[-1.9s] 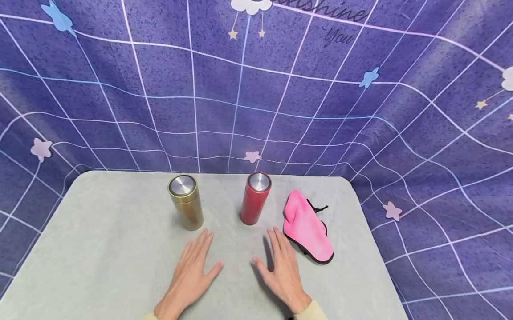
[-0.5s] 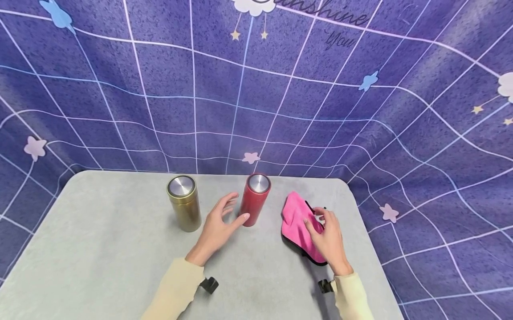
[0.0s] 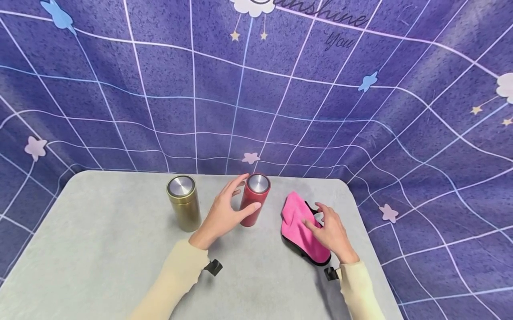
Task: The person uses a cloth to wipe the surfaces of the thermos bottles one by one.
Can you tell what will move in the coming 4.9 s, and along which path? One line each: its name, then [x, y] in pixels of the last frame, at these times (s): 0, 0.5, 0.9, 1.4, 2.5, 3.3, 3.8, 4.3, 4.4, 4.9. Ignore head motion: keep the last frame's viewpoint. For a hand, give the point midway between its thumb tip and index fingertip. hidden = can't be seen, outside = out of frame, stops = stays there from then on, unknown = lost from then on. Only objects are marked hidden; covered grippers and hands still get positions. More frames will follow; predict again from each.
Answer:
pink cloth with black trim: [304, 228] [303, 228] [299, 227] [298, 224] [301, 223] [294, 215] [286, 214] stops
left hand: [249, 189] [252, 186] [252, 187] [252, 187] [253, 189] [255, 192] [257, 193] [258, 194] stops
right hand: [304, 212] [300, 214] [296, 217] [296, 222] [300, 218] [294, 200] [284, 200] [277, 200] stops

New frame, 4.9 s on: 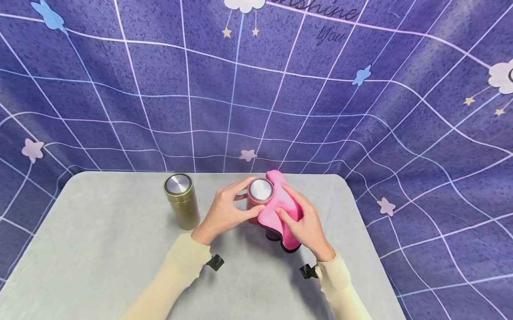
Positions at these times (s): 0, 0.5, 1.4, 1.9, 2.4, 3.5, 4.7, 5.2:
pink cloth with black trim: [281, 211] [281, 213] [279, 222] [279, 224] [279, 224] [282, 217] stops
right hand: [273, 198] [273, 200] [270, 206] [269, 208] [270, 207] [274, 202] stops

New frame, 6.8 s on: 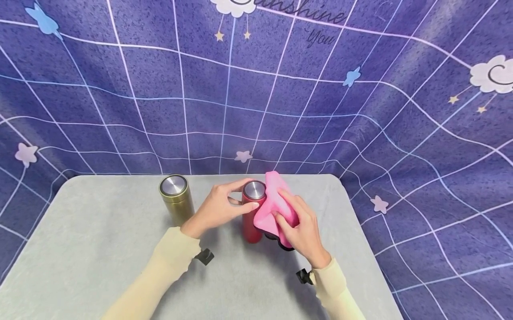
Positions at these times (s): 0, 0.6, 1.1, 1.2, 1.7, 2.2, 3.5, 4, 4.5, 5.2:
pink cloth with black trim: [277, 212] [273, 214] [268, 222] [266, 223] [260, 230] [258, 238] [254, 253] [256, 244] [259, 238] [264, 236]
left hand: [251, 194] [248, 191] [247, 191] [247, 191] [249, 190] [248, 190] [244, 184] [246, 187] [248, 190] [248, 192]
right hand: [271, 203] [270, 216] [264, 226] [263, 228] [258, 236] [256, 246] [251, 255] [251, 243] [254, 237] [260, 231]

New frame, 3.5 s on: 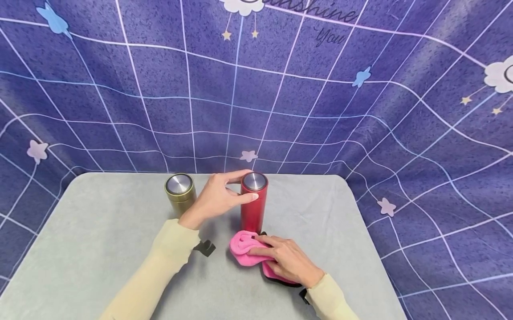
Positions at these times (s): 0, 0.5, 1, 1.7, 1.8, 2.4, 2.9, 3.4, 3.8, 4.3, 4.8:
pink cloth with black trim: [258, 253] [261, 245] [263, 239] [269, 237] [270, 237] [279, 235] [283, 230] [287, 212] [284, 208] [281, 204] [279, 199]
left hand: [249, 184] [251, 188] [253, 191] [253, 192] [253, 192] [252, 192] [251, 193] [252, 196] stops
right hand: [255, 256] [256, 244] [258, 238] [264, 232] [266, 232] [276, 228] [279, 220] [284, 199] [280, 193] [271, 189] [268, 185]

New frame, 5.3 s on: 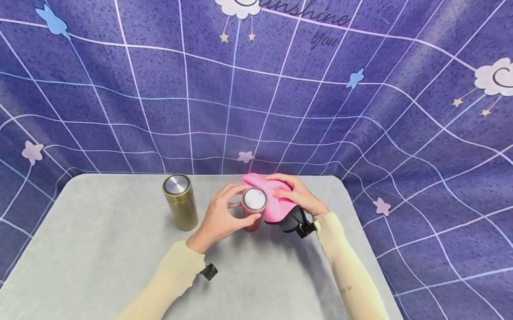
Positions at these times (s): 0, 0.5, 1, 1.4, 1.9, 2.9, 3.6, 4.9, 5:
pink cloth with black trim: [275, 199] [274, 206] [274, 209] [275, 212] [275, 214] [277, 207] [277, 207] [275, 228] [272, 230]
left hand: [251, 203] [250, 206] [250, 208] [251, 210] [251, 212] [252, 208] [254, 198] [257, 187] [256, 187]
right hand: [262, 186] [256, 191] [255, 195] [254, 198] [254, 199] [258, 192] [260, 190] [261, 224] [255, 227]

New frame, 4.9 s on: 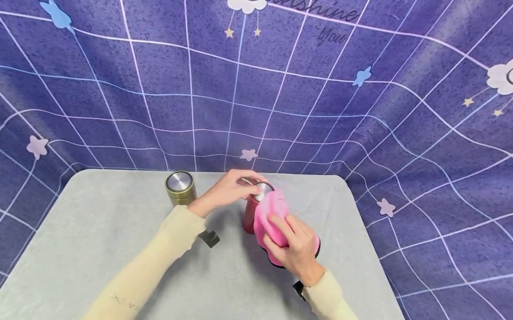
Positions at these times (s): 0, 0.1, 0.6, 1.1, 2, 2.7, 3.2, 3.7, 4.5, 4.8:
pink cloth with black trim: [278, 228] [275, 229] [263, 227] [258, 226] [249, 233] [245, 237] stops
right hand: [264, 223] [258, 226] [241, 224] [235, 223] [227, 224] [225, 228] [225, 228] [229, 223] stops

